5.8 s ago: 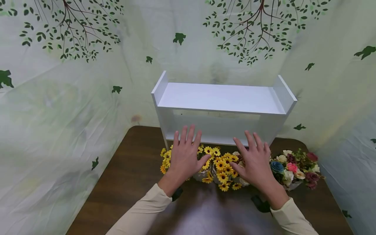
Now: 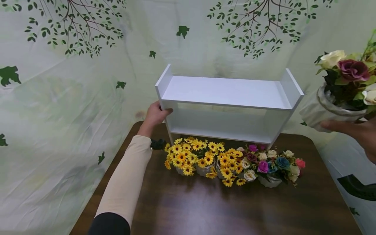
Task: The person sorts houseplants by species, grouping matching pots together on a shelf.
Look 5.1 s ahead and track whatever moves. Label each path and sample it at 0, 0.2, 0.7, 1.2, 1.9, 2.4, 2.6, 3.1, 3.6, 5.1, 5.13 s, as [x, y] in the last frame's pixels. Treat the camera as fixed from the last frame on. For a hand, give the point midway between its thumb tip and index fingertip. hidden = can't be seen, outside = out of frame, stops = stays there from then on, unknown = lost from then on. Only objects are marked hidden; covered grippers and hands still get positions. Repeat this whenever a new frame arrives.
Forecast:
white pot of burgundy and cream roses: [345, 91] [335, 85] [300, 58] [244, 52] [196, 55] [183, 57] [182, 59] [182, 60] [182, 63] stops
right hand: [337, 100] [325, 93] [276, 75] [230, 67] [189, 68] [177, 71] [177, 73] [177, 74] [177, 77] [296, 144] [299, 147]

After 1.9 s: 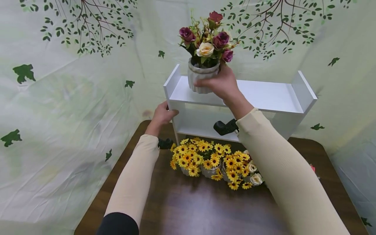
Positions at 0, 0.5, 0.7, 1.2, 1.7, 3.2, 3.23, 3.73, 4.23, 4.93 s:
white pot of burgundy and cream roses: [205, 57] [192, 59] [191, 60] [191, 61] [191, 65] stops
right hand: [198, 70] [186, 73] [186, 74] [186, 75] [185, 78] [307, 151] [309, 154] [305, 178] unknown

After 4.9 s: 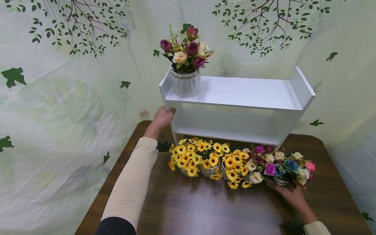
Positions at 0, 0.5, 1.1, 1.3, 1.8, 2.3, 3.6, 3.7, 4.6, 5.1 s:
white pot of blue, pink and cream roses: [287, 170] [290, 170] [320, 171] [332, 170] [338, 166] [349, 159] [311, 80] [304, 74] [255, 55] [243, 59]
right hand: [271, 177] [274, 178] [301, 172] [310, 171] [313, 168] [327, 164] [292, 99] [284, 95] [247, 71] [234, 75]

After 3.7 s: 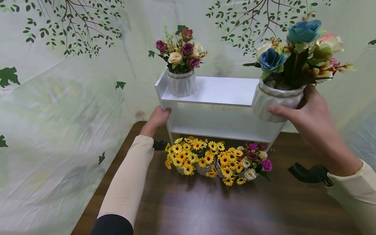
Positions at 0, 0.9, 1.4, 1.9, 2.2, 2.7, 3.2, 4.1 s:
white pot of blue, pink and cream roses: [291, 73] [247, 56] [236, 60] [230, 62] [228, 63] [227, 65] stops
right hand: [274, 94] [239, 71] [228, 75] [223, 77] [221, 77] [221, 78] [228, 89] [293, 166]

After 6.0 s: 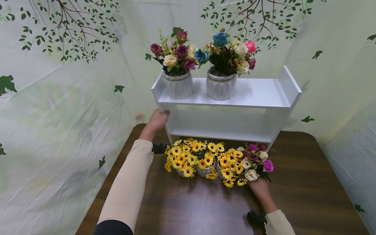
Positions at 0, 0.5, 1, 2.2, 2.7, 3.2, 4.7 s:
white pot of magenta, burgundy and cream roses: [256, 163] [257, 164] [279, 167] hidden [332, 54] [297, 49] [274, 66]

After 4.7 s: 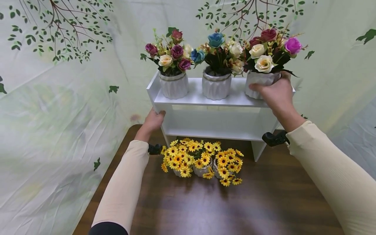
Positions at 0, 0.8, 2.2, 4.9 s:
right hand: [258, 76] [256, 79] [232, 177] unknown

